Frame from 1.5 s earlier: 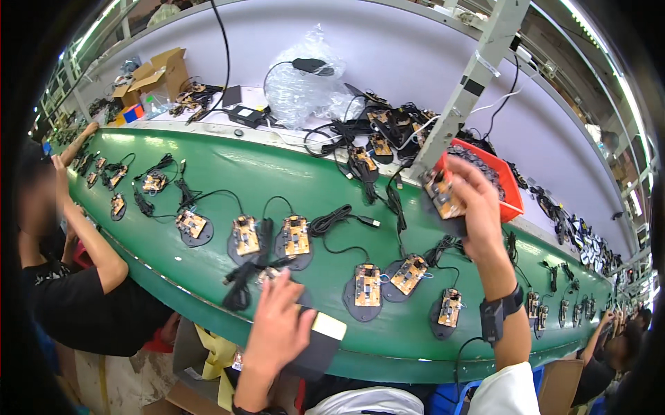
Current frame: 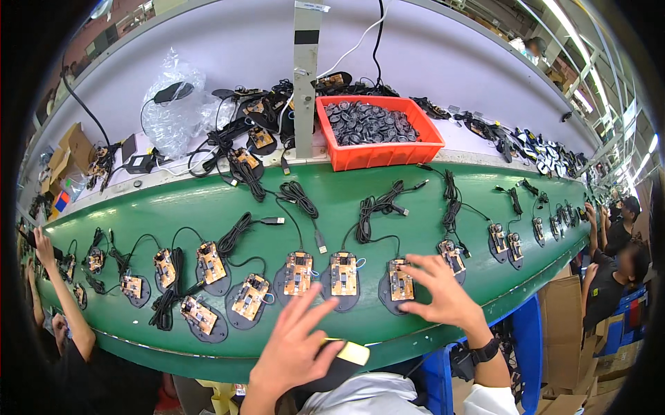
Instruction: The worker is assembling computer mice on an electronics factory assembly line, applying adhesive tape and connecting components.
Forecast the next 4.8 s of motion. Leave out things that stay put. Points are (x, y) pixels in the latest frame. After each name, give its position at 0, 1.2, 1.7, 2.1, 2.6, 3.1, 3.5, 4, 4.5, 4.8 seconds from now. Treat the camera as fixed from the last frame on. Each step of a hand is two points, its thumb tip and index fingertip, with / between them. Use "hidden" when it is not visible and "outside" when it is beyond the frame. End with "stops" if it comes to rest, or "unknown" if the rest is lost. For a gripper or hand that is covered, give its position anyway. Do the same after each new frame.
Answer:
black adhesive sheet with yellow backing: (338, 363) (376, 374) (376, 367) (376, 367) (377, 363) (355, 352) (334, 362) (331, 357) (373, 370) (376, 369)
wired mouse base with circuit board: (400, 283) (382, 292) stops
left hand: (339, 345)/(320, 344) (386, 357)/(366, 353) (383, 352)/(363, 350) (382, 350)/(362, 349) (383, 347)/(364, 347) (348, 330)/(337, 339) (323, 334)/(316, 347) (332, 326)/(317, 341) (389, 349)/(368, 344) (389, 347)/(365, 343)
right hand: (402, 305)/(400, 266) (392, 294)/(384, 278) (395, 284)/(393, 269) (394, 285)/(393, 268) (398, 289)/(395, 271) (364, 356)/(359, 320) (339, 352)/(340, 339) (342, 366)/(346, 359) (393, 301)/(392, 291) (393, 300)/(392, 291)

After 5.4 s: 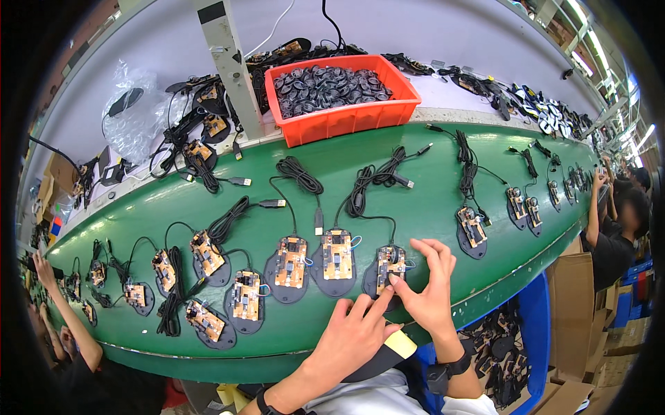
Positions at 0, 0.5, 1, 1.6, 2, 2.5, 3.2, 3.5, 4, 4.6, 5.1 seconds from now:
black adhesive sheet with yellow backing: (381, 357) (378, 358) (300, 349) (351, 349) (343, 361) (343, 362) (306, 352) (305, 353) (304, 359) (277, 361) (348, 350)
wired mouse base with circuit board: (390, 272) (386, 272) (386, 275) (376, 284) stops
gray scroll wheel: hidden hidden hidden (349, 86) (338, 175) (352, 240) stops
small black tape piece: hidden hidden hidden hidden hidden hidden hidden hidden hidden (313, 368) (362, 269)
left hand: (393, 330)/(369, 326) (391, 330)/(367, 325) (293, 315)/(275, 315) (354, 324)/(336, 317) (356, 331)/(331, 327) (355, 332)/(333, 327) (311, 314)/(309, 315) (304, 330)/(301, 321) (306, 336)/(293, 338) (273, 355)/(242, 361) (363, 337)/(340, 320)
right hand: (396, 278)/(410, 246) (401, 284)/(409, 249) (401, 276)/(404, 246) (346, 95)/(345, 82) (341, 188)/(321, 155) (358, 253)/(348, 234) (315, 329)/(305, 304) (318, 321)/(309, 306) (318, 331)/(309, 326) (318, 379)/(323, 375) (367, 265)/(368, 258)

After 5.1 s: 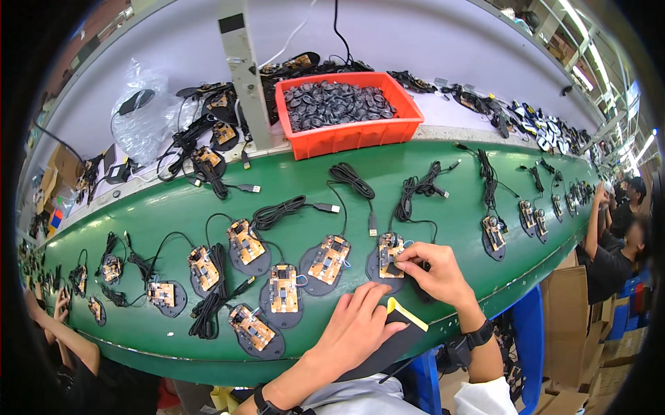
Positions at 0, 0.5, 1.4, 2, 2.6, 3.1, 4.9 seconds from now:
black adhesive sheet with yellow backing: (387, 340) (389, 338) (391, 335) (299, 356) (190, 337) (173, 333) (290, 367)
wired mouse base with circuit board: (390, 258) (390, 256) (390, 255) (390, 254) (411, 239) stops
wired mouse base with circuit board: (326, 261) (326, 261) (326, 261) (326, 261) (326, 261) (326, 261) (279, 287)
wired mouse base with circuit board: (246, 245) (246, 245) (246, 245) (246, 245) (246, 245) (226, 246) (180, 251)
wired mouse base with circuit board: (203, 270) (203, 270) (203, 270) (203, 270) (203, 270) (141, 242) (140, 247)
wired mouse base with circuit board: (255, 331) (255, 331) (255, 331) (252, 324) (226, 328) hidden (160, 307)
wired mouse base with circuit board: (164, 296) (164, 296) (164, 296) (164, 296) (140, 291) (119, 309) (119, 309)
left hand: (399, 327)/(379, 313) (397, 322)/(375, 306) (397, 318)/(371, 308) (295, 345)/(266, 342) (170, 305)/(168, 298) (159, 292)/(155, 299) (288, 357)/(266, 352)
right hand: (401, 263)/(401, 257) (398, 265)/(397, 259) (403, 265)/(403, 238) (386, 279)/(380, 254) (240, 340)/(219, 305) (243, 298)/(224, 259) (416, 369)/(415, 349)

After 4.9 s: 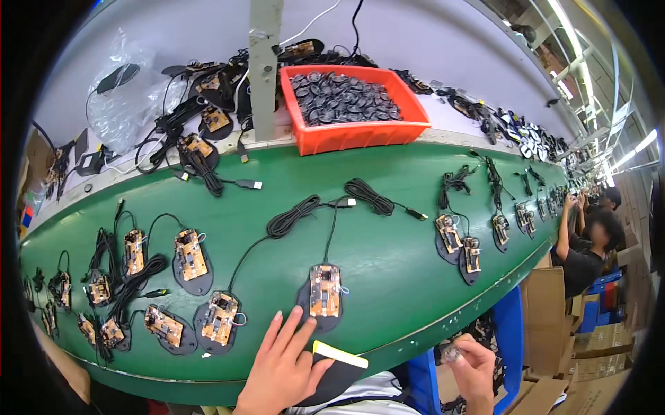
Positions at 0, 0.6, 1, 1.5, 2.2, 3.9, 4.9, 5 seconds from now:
black adhesive sheet with yellow backing: (332, 373) (347, 373) (346, 369) (348, 368) (347, 369) (262, 392) (293, 377) (327, 385)
wired mouse base with circuit board: (323, 294) (340, 304) (339, 302) (340, 303) stops
gray scroll wheel: (451, 354) (340, 276) (346, 283) stops
small black tape piece: hidden hidden hidden hidden hidden hidden (381, 330) (363, 304)
left hand: (329, 364)/(303, 362) (340, 366)/(315, 367) (338, 362)/(312, 363) (341, 361)/(316, 363) (345, 360)/(321, 362) (268, 378)/(256, 378) (316, 355)/(293, 349) (346, 380)/(326, 367)
right hand: (451, 358)/(449, 340) (346, 281)/(339, 264) (348, 293)/(345, 273) (350, 293)/(346, 278) (352, 294)/(343, 272) (294, 378)/(291, 371) (376, 339)/(388, 332) (364, 305)/(367, 293)

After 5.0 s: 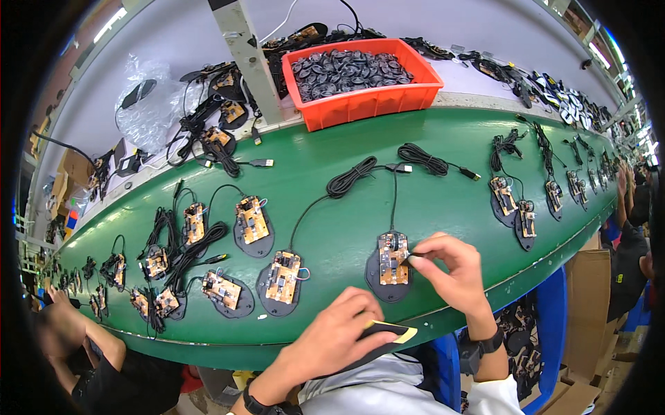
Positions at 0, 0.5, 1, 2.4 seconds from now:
black adhesive sheet with yellow backing: (372, 344) (375, 343) (373, 346) (333, 352)
wired mouse base with circuit board: (282, 280) (282, 280) (282, 280) (316, 268)
small black tape piece: (409, 259) (398, 274) (398, 271) (397, 268)
left hand: (391, 341)/(373, 326) (396, 327)/(371, 318) (394, 326)/(366, 319) (344, 337)/(314, 331)
right hand: (411, 261)/(414, 248) (400, 274)/(400, 263) (399, 271)/(399, 263) (371, 115)/(372, 107)

